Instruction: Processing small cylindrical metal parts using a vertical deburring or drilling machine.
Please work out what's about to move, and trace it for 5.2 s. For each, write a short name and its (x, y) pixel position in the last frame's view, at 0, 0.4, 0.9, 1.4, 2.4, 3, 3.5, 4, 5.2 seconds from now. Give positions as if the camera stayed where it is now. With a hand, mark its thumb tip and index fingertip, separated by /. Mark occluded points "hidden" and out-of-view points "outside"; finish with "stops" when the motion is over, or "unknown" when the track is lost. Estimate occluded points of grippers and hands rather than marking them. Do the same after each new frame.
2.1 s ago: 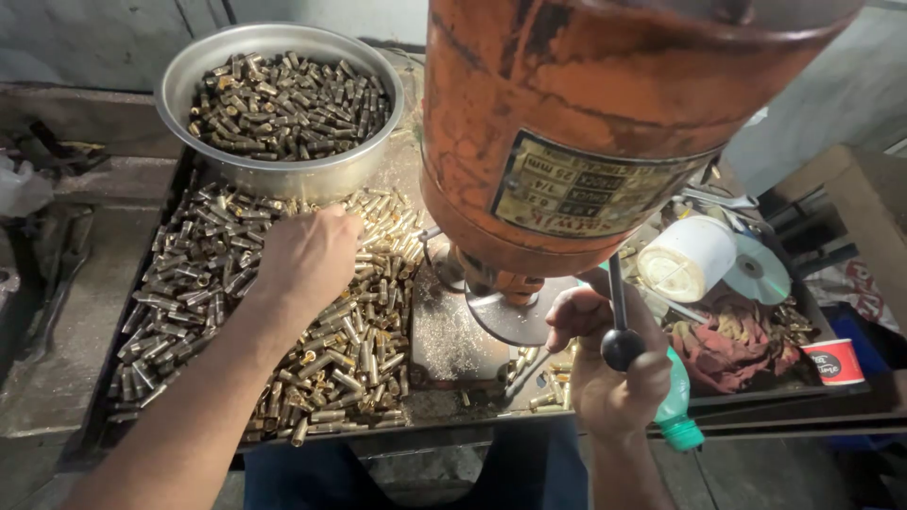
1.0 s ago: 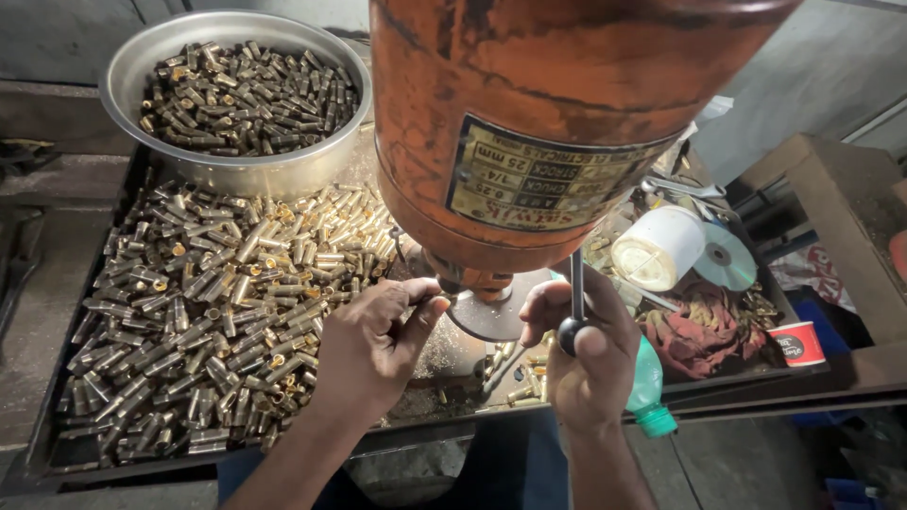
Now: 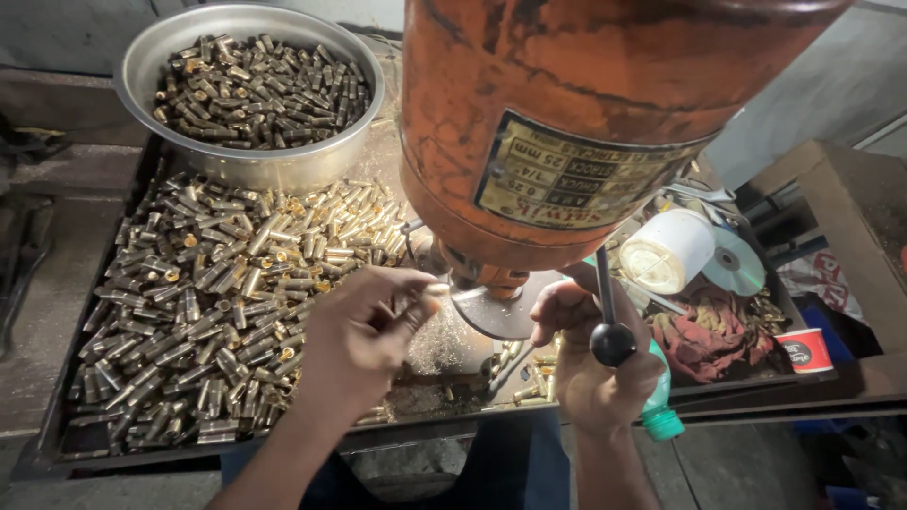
small brass cylinder: hidden hidden (404, 296) (454, 292) (453, 293) hidden hidden hidden hidden
left hand: (423, 302)/(428, 289) (376, 327)/(361, 322) (419, 314)/(410, 297) (452, 303)/(444, 284) (450, 305)/(446, 285) (397, 362)/(380, 349) (372, 367)/(365, 367) (435, 308)/(439, 287) (444, 305)/(447, 286)
right hand: (668, 369)/(574, 264) (669, 373)/(576, 261) (671, 369)/(571, 262) (634, 346)/(568, 264) (605, 330)/(561, 270) (664, 366)/(569, 264) (663, 364)/(565, 267) (665, 364)/(568, 263) (643, 349)/(569, 268)

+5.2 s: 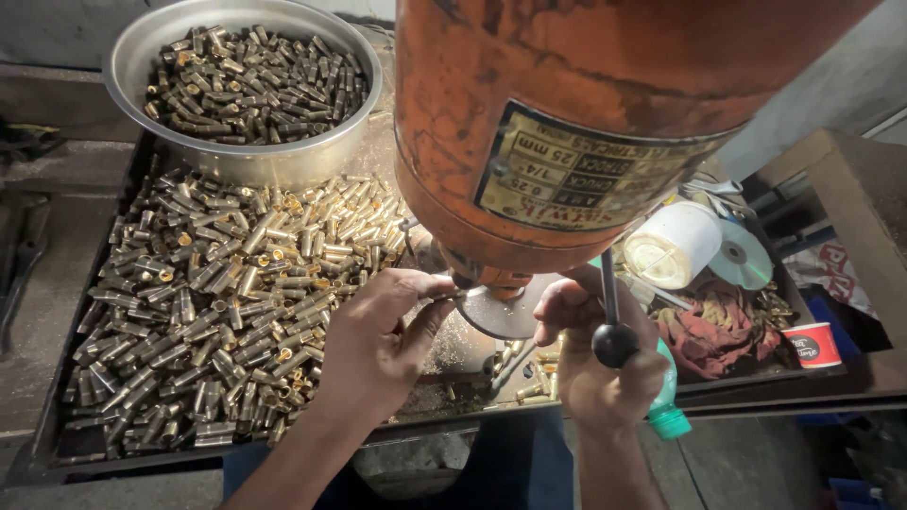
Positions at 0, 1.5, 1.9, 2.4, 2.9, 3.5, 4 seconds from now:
drill feed lever with black ball knob: (614, 333) (621, 330) (596, 323) (577, 302) (621, 327) (618, 326) (626, 338)
small brass cylinder: hidden (455, 286) (460, 291) (460, 293) (415, 264) hidden hidden
left hand: (446, 305)/(449, 285) (449, 296)/(447, 277) (456, 298)/(450, 280) (456, 301)/(449, 283) (392, 273)/(395, 266) (376, 305)/(373, 306) (451, 301)/(448, 281)
right hand: (653, 354)/(576, 267) (689, 376)/(579, 261) (626, 339)/(575, 265) (587, 317)/(574, 269) (676, 365)/(584, 259) (677, 365)/(579, 259) (690, 329)/(591, 263)

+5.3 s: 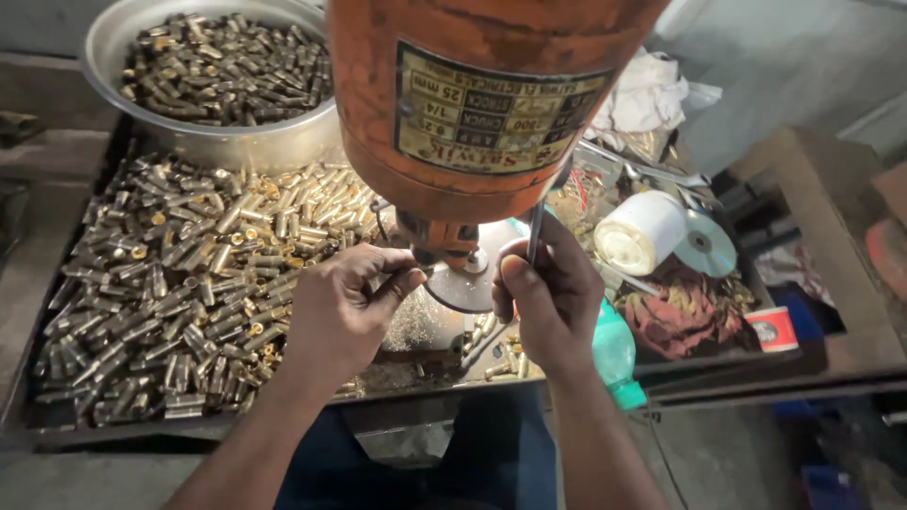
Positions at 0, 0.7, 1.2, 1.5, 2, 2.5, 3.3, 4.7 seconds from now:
drill feed lever with black ball knob: (533, 246) (547, 290) (550, 288) (549, 291) (535, 286) (511, 269) (553, 290) (547, 286)
small brass cylinder: hidden hidden hidden (387, 250) (403, 255) (402, 257) (357, 195) hidden
left hand: (418, 276)/(411, 263) (312, 260)/(315, 255) (336, 273)/(327, 279) (379, 262)/(377, 248) (400, 264)/(393, 246) (398, 267)/(393, 249) (342, 197)/(337, 185) (334, 218)/(338, 218)
right hand: (517, 259)/(526, 207) (591, 329)/(518, 240) (596, 335)/(524, 238) (607, 328)/(525, 235) (559, 297)/(518, 243) (521, 275)/(520, 232) (600, 329)/(518, 238) (594, 317)/(513, 229)

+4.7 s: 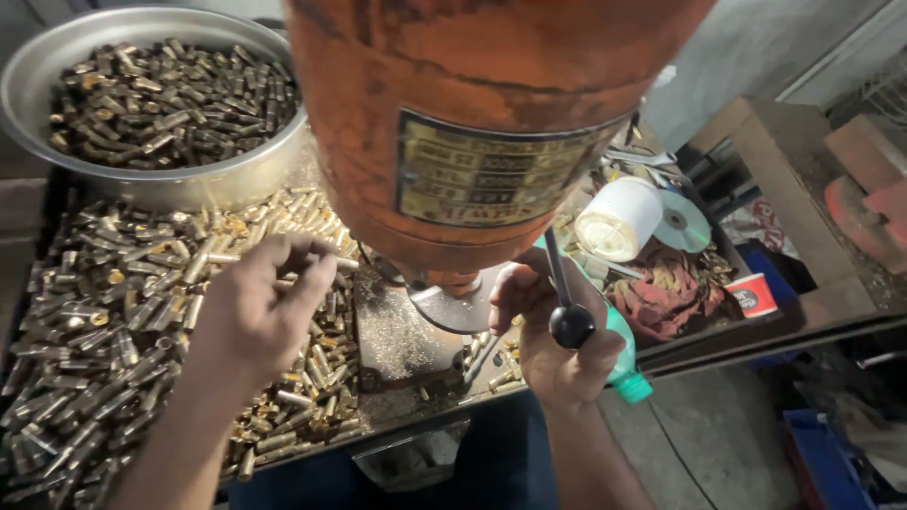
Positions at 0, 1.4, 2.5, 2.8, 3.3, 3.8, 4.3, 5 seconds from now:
drill feed lever with black ball knob: (568, 315) (556, 284) (571, 311) (574, 312) (574, 313) (539, 299) (530, 286) (573, 315)
small brass cylinder: (342, 262) (429, 280) hidden hidden hidden hidden hidden hidden
left hand: (330, 269)/(332, 266) (427, 288)/(413, 273) (341, 329)/(340, 330) (362, 328)/(352, 320) (412, 302)/(400, 282) (414, 302)/(402, 287) (415, 301)/(404, 288) (348, 295)/(333, 283)
right hand: (629, 349)/(519, 254) (563, 290)/(547, 232) (628, 343)/(520, 259) (634, 346)/(519, 262) (636, 355)/(517, 265) (555, 308)/(527, 253) (542, 297)/(522, 251) (630, 343)/(527, 247)

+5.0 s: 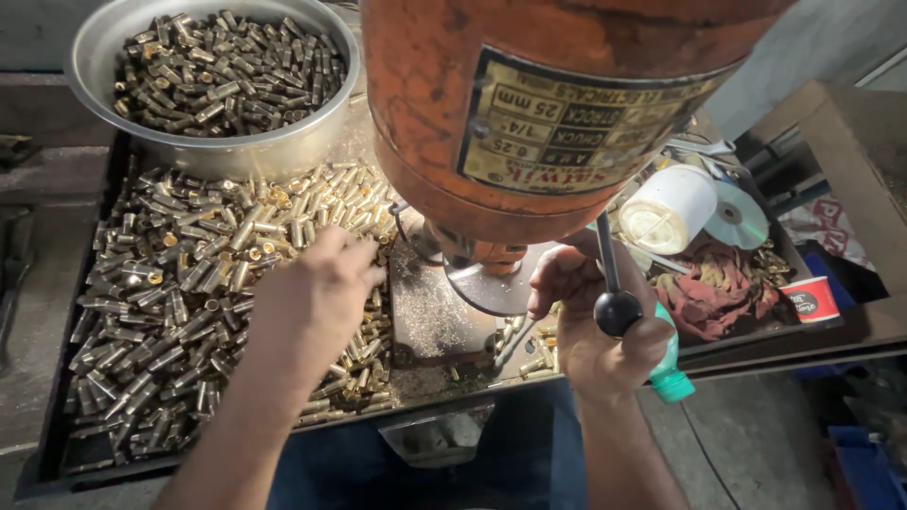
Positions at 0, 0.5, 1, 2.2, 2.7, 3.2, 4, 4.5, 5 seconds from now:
drill feed lever with black ball knob: (615, 302) (612, 303) (613, 300) (613, 298) (617, 299) (619, 304) (575, 286) (572, 283) (619, 302)
small brass cylinder: hidden (411, 272) (448, 273) (429, 257) hidden hidden hidden hidden hidden
small brass cylinder: hidden hidden hidden hidden hidden (424, 270) (451, 276) (450, 276) hidden
left hand: (384, 268)/(370, 255) (410, 279)/(396, 268) (442, 285)/(440, 264) (418, 275)/(414, 254) (356, 267)/(376, 250) (421, 282)/(417, 268) (446, 285)/(436, 268) (447, 285)/(436, 267) (313, 227)/(318, 231)
right hand: (676, 333)/(569, 231) (673, 337)/(572, 235) (672, 333)/(569, 232) (677, 330)/(579, 234) (682, 329)/(577, 234) (684, 352)/(576, 229) (589, 296)/(565, 241) (585, 291)/(561, 243) (685, 338)/(576, 233)

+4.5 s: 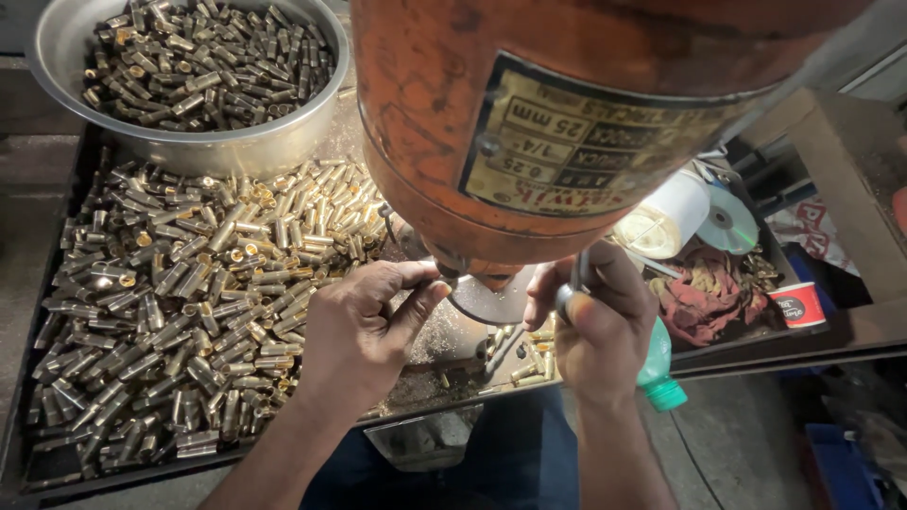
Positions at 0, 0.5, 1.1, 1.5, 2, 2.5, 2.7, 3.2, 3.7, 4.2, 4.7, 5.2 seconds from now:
drill feed lever with black ball knob: (572, 290) (622, 312) (617, 309) (617, 310) (596, 309) (571, 289) (570, 287) (611, 310) (613, 314) (612, 311) (586, 303) (564, 281)
small brass cylinder: hidden hidden hidden (412, 280) (441, 279) (444, 281) (443, 281) hidden hidden hidden hidden hidden
left hand: (444, 290)/(432, 271) (302, 228)/(308, 231) (329, 260)/(327, 269) (408, 281)/(411, 265) (437, 289)/(426, 268) (439, 291)/(430, 270) (438, 289)/(430, 269) (315, 232)/(321, 233) (319, 244)/(316, 245) (422, 290)/(418, 271) (440, 289)/(428, 268) (441, 290)/(429, 271)
right hand: (587, 300)/(562, 248) (691, 353)/(578, 238) (690, 347)/(570, 240) (685, 349)/(569, 238) (637, 332)/(562, 241) (580, 294)/(572, 242) (588, 298)/(568, 251) (674, 345)/(569, 245) (674, 345)/(570, 238) (674, 346)/(570, 235) (614, 317)/(562, 247) (579, 290)/(568, 246)

